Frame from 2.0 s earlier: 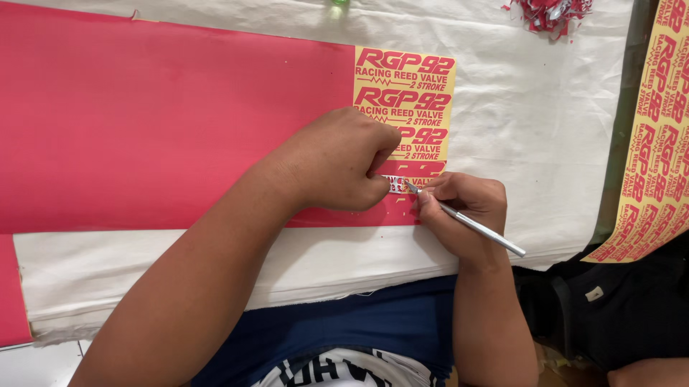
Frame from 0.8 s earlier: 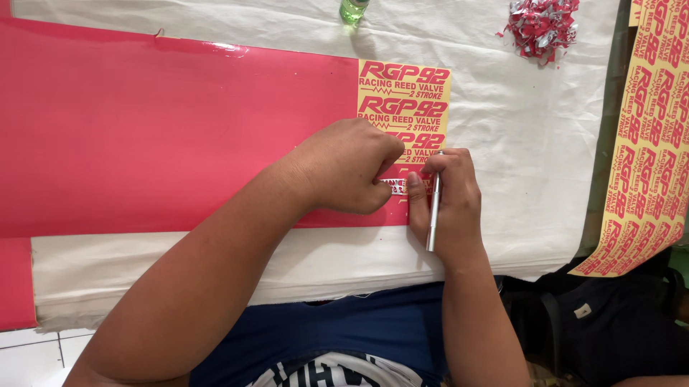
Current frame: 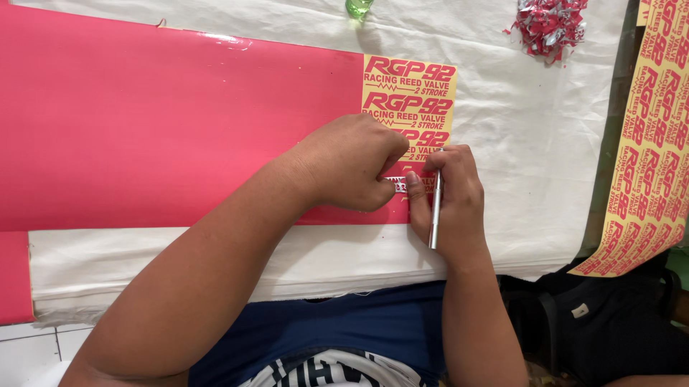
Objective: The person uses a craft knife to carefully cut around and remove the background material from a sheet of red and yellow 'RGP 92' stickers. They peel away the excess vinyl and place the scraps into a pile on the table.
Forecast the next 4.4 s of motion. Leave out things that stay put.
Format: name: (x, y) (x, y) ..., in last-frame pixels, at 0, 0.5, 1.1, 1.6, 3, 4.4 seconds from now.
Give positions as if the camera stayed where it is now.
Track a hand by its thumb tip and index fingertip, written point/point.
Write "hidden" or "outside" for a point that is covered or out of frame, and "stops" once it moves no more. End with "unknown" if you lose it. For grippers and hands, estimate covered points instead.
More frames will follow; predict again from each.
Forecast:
silver craft knife: (437, 199) (441, 198) (445, 201) (446, 201) (452, 199) (451, 199)
right hand: (413, 169)/(427, 173) (416, 169)/(431, 172) (414, 177)/(432, 177) (415, 179)/(432, 178) (413, 182)/(439, 179) (413, 182)/(438, 179)

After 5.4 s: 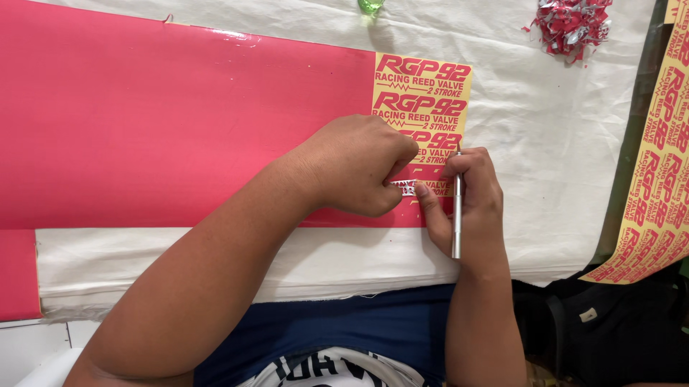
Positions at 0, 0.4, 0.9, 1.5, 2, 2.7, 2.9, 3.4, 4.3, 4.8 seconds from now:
silver craft knife: (458, 203) (452, 204) (460, 205) (441, 208) stops

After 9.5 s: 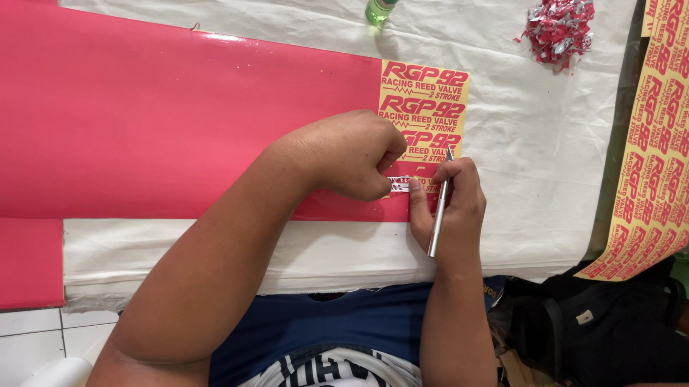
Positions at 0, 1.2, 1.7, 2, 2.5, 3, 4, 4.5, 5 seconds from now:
left hand: (377, 181)/(375, 177) (376, 181)/(373, 177) (373, 184)/(369, 177) (369, 183)/(367, 177) (366, 178)/(364, 177) (367, 178)/(362, 174) (369, 187)/(363, 182) (357, 183)/(355, 179) (354, 177)/(355, 176)

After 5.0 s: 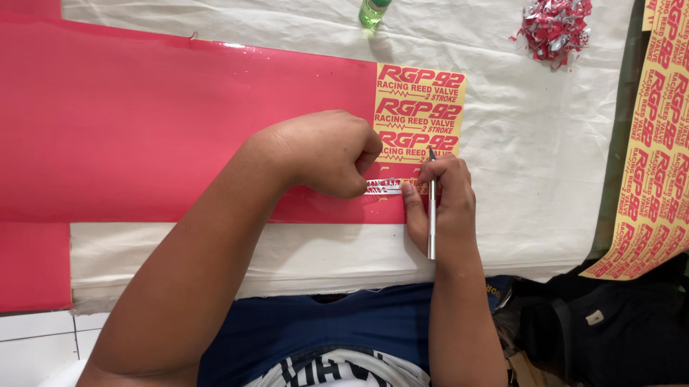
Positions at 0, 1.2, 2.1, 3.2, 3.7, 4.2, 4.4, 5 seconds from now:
silver craft knife: (432, 203) (429, 201) (439, 258) (458, 224) (458, 221) (462, 220) (471, 221) (431, 195)
right hand: (411, 182)/(426, 184) (406, 175)/(422, 181) (425, 217)/(432, 220) (412, 188)/(426, 204) (413, 188)/(425, 204) (417, 186)/(425, 202) (429, 184)/(434, 192) (410, 177)/(417, 170)

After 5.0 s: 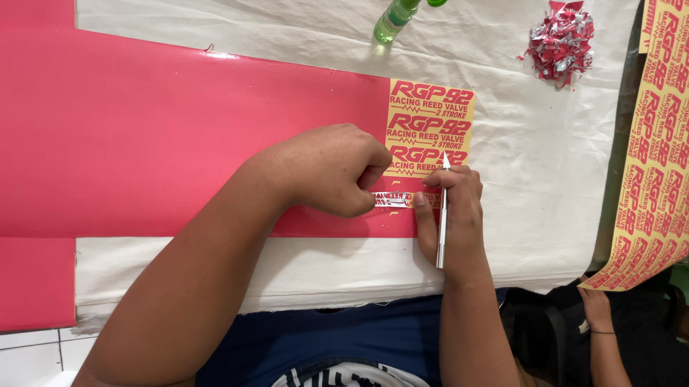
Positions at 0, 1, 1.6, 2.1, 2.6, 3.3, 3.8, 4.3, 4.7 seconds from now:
silver craft knife: (444, 211) (439, 210) (440, 210) (433, 209) (444, 213) (451, 244) (451, 242) (496, 226) (477, 212)
left hand: (363, 193)/(358, 190) (358, 191)/(353, 187) (353, 189)/(350, 188) (348, 186)/(348, 184) stops
right hand: (423, 192)/(430, 185) (425, 184)/(426, 181) (421, 190)/(425, 184) (413, 190)/(420, 185) (421, 191)/(426, 187) (417, 211)/(427, 218) (419, 208)/(427, 217) (517, 217)/(471, 194) (445, 187)/(472, 168)

